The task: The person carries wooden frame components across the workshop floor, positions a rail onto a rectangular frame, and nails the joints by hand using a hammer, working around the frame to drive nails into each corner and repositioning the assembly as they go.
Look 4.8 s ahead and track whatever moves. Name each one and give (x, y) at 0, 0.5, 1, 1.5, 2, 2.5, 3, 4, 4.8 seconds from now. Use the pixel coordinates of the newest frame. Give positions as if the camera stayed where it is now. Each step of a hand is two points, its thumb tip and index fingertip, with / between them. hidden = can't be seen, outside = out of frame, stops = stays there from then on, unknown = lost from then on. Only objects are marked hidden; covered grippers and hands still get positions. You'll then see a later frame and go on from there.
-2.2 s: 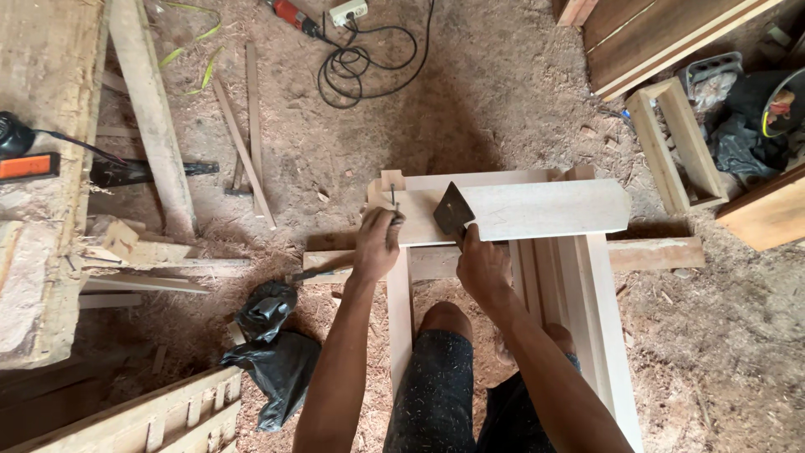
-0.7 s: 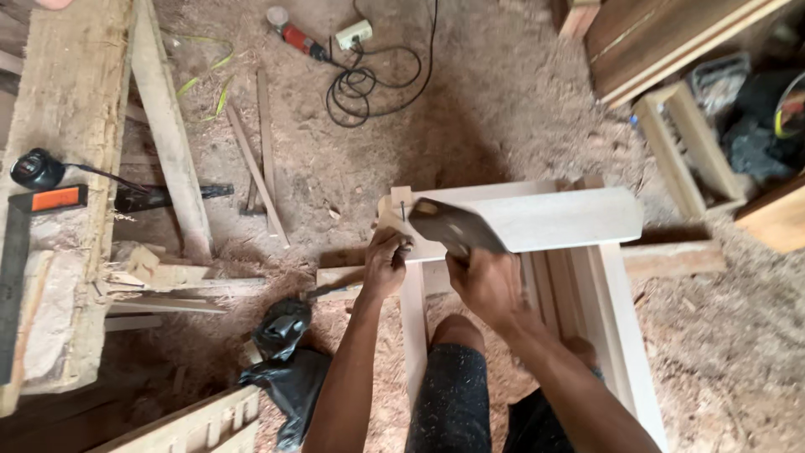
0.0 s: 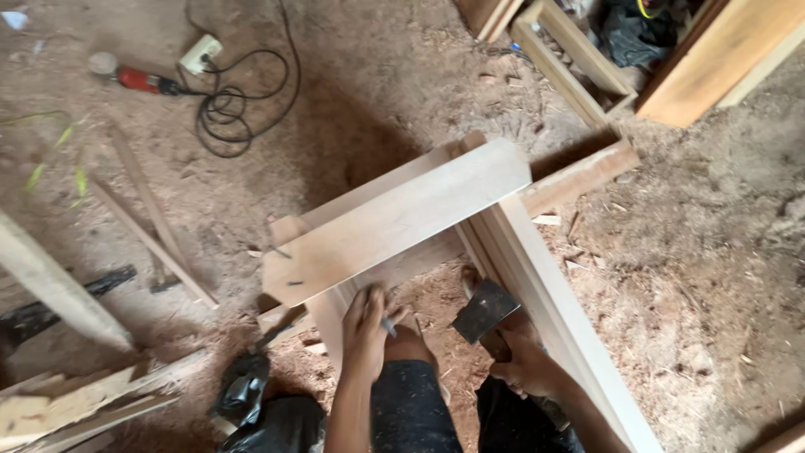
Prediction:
hatchet with wooden handle: (491, 323) (468, 331) (486, 322) (560, 92) (581, 71) (536, 309) (580, 311) (550, 160) (416, 223)
long steel nail: (389, 327) (479, 120) (482, 141) (489, 132) (487, 127) (492, 143) (492, 143) (492, 143) hidden
long steel nail: hidden hidden hidden hidden hidden (438, 121) (495, 164) (504, 174) hidden
left hand: (376, 299)/(386, 290) (488, 120)/(485, 128) (481, 142)/(478, 142) (486, 145)/(483, 144) (486, 150)/(489, 147) (445, 124)/(448, 126) (502, 170)/(500, 167) (499, 176)/(509, 166) (395, 337)/(394, 325)
right hand: (492, 367)/(492, 349) (481, 375)/(476, 358) (483, 369)/(463, 370) (536, 133)/(539, 122) (544, 113)/(547, 114) (514, 349)/(520, 334) (546, 344)/(550, 338) (559, 198)/(561, 180) (414, 259)/(423, 253)

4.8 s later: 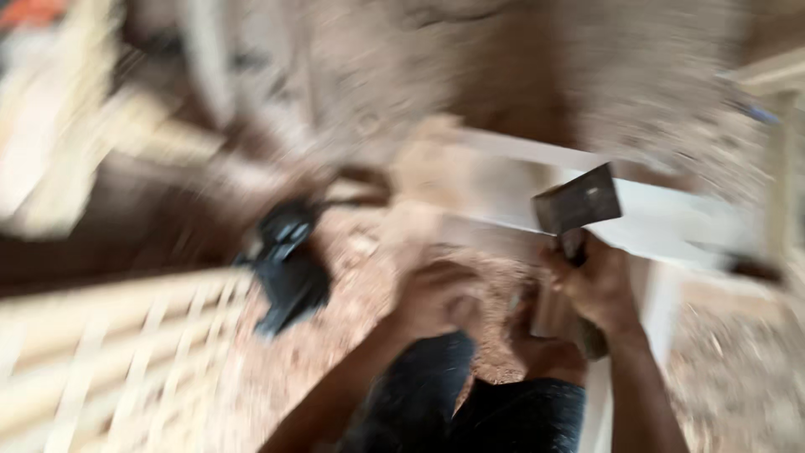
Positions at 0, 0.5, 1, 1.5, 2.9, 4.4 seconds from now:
hatchet with wooden handle: (576, 220) (509, 171) (532, 210) (579, 257) (533, 193) (512, 186)
black plastic bag of nails: (292, 292) (292, 292) (305, 280) (312, 298) (305, 298) (293, 279)
left hand: (465, 297)/(474, 288) (284, 302)/(247, 299) (337, 263)/(302, 244) (329, 286)/(316, 281) (315, 282)/(312, 287) (299, 289)/(312, 301)
right hand: (545, 250)/(556, 251) (493, 167)/(505, 167) (535, 183)/(541, 183) (585, 204)/(588, 209) (517, 204)/(521, 207) (501, 207)/(531, 201)

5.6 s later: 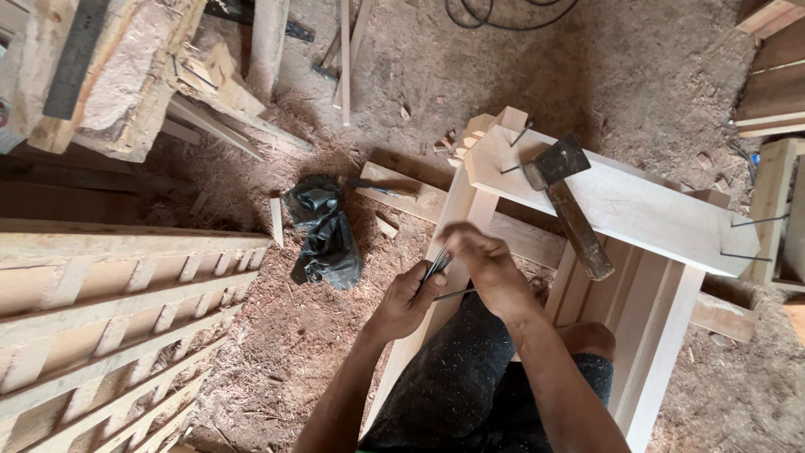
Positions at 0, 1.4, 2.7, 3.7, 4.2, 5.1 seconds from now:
hatchet with wooden handle: (566, 195) (566, 195) (566, 195) (566, 195) (566, 195) (553, 212)
handful of nails: (438, 264) (383, 286) (423, 269) (451, 275) (464, 273) (447, 280)
left hand: (442, 277)/(439, 281) (368, 277)/(386, 293) (413, 278)/(423, 275) (435, 266)/(454, 258) (452, 262)/(478, 273) (458, 271)/(444, 274)
right hand: (456, 237)/(440, 235) (395, 312)/(398, 305) (432, 273)/(423, 269) (460, 274)/(466, 248) (474, 296)/(453, 288) (543, 270)/(552, 257)

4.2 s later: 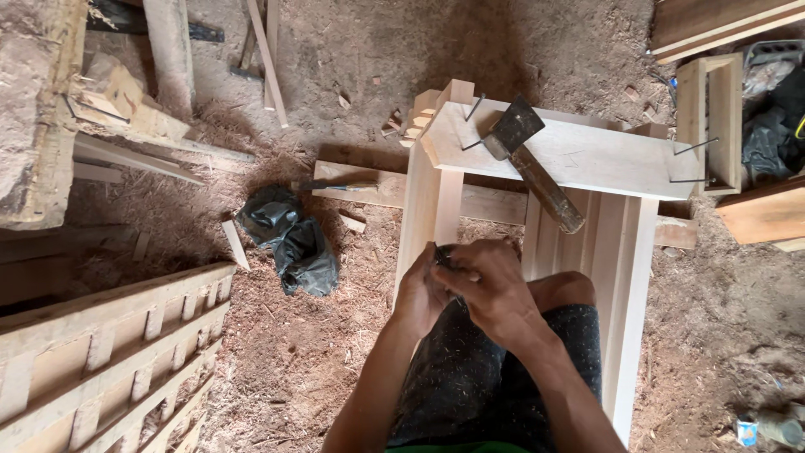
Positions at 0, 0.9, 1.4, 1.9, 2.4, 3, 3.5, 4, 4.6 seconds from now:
hatchet with wooden handle: (528, 161) (514, 173) (531, 258) (434, 358) outside outside outside outside outside
handful of nails: (444, 257) (427, 264) (426, 336) outside outside outside outside outside outside
left hand: (428, 247)/(456, 252) (435, 253)/(422, 260) (430, 333)/(436, 330) outside outside outside outside outside outside
right hand: (460, 278)/(439, 277) (515, 233)/(519, 218) (541, 293)/(540, 280) (472, 377)/(464, 369) outside outside outside outside outside

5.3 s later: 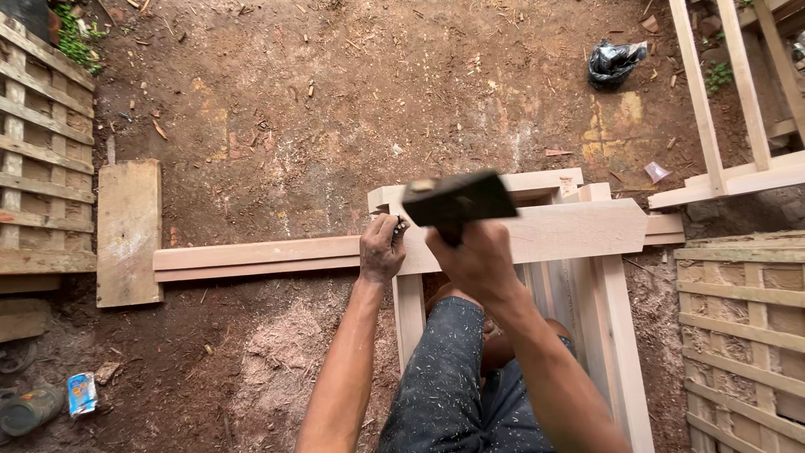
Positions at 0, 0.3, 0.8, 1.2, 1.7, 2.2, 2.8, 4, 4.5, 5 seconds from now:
hatchet with wooden handle: (458, 211) (422, 219) (430, 202) (569, 134) (489, 124) (469, 223) (474, 238) (427, 251) (539, 234) (560, 219)
handful of nails: (400, 228) (400, 228) (400, 227) (404, 223) (407, 225) (409, 224) (363, 306) (392, 262) (401, 253) (405, 252)
left hand: (404, 224)/(401, 223) (400, 224)/(405, 219) (403, 218)/(402, 217) (408, 219)/(407, 214) (408, 223)/(409, 214) (405, 224)/(408, 210) (349, 290)/(358, 286) (397, 253)/(407, 246) stops
right hand: (433, 231)/(441, 215) (442, 231)/(444, 216) (442, 237)/(448, 210) (475, 175)/(483, 165) (484, 180)/(496, 165) (483, 258)/(485, 234) (475, 270)/(485, 245) (435, 259)/(437, 253) (449, 244)/(456, 245) (474, 243)/(482, 225)

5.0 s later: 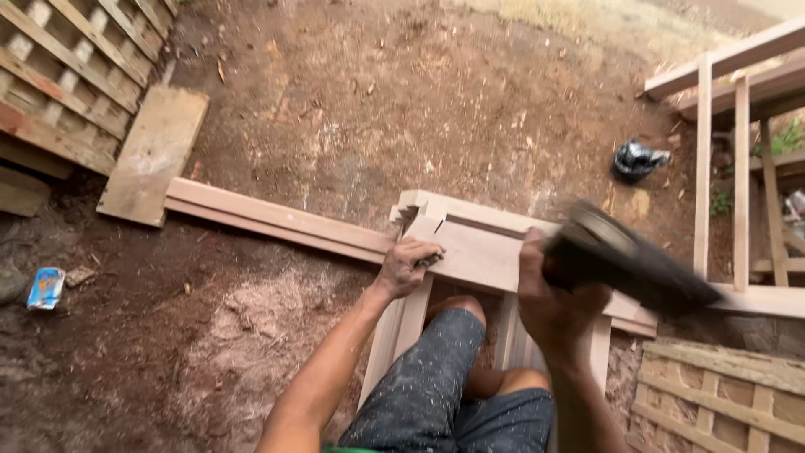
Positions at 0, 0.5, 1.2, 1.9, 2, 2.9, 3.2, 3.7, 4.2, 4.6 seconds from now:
hatchet with wooden handle: (610, 264) (470, 270) (521, 405) (529, 412) (527, 410) (766, 337) (665, 292) (666, 278) (655, 281) (550, 402)
handful of nails: (430, 259) (420, 265) (487, 300) (595, 260) (609, 259) (616, 274) (613, 272) (614, 273) (610, 278) (605, 248)
left hand: (427, 259)/(439, 253) (427, 258)/(436, 258) (499, 303)/(504, 304) (600, 266)/(595, 265) (615, 267)/(609, 262) (617, 278)/(615, 268) (616, 278)/(616, 273) (612, 275)/(624, 270) (608, 280)/(623, 275) (608, 250)/(606, 254)
right hand: (525, 262)/(535, 250) (473, 273)/(479, 257) (496, 434)/(499, 419) (504, 436)/(508, 412) (503, 435)/(508, 410) (722, 321)/(735, 321) (655, 331)/(666, 318) (666, 299)/(676, 301) (642, 315)/(655, 311) (515, 409)/(522, 402)

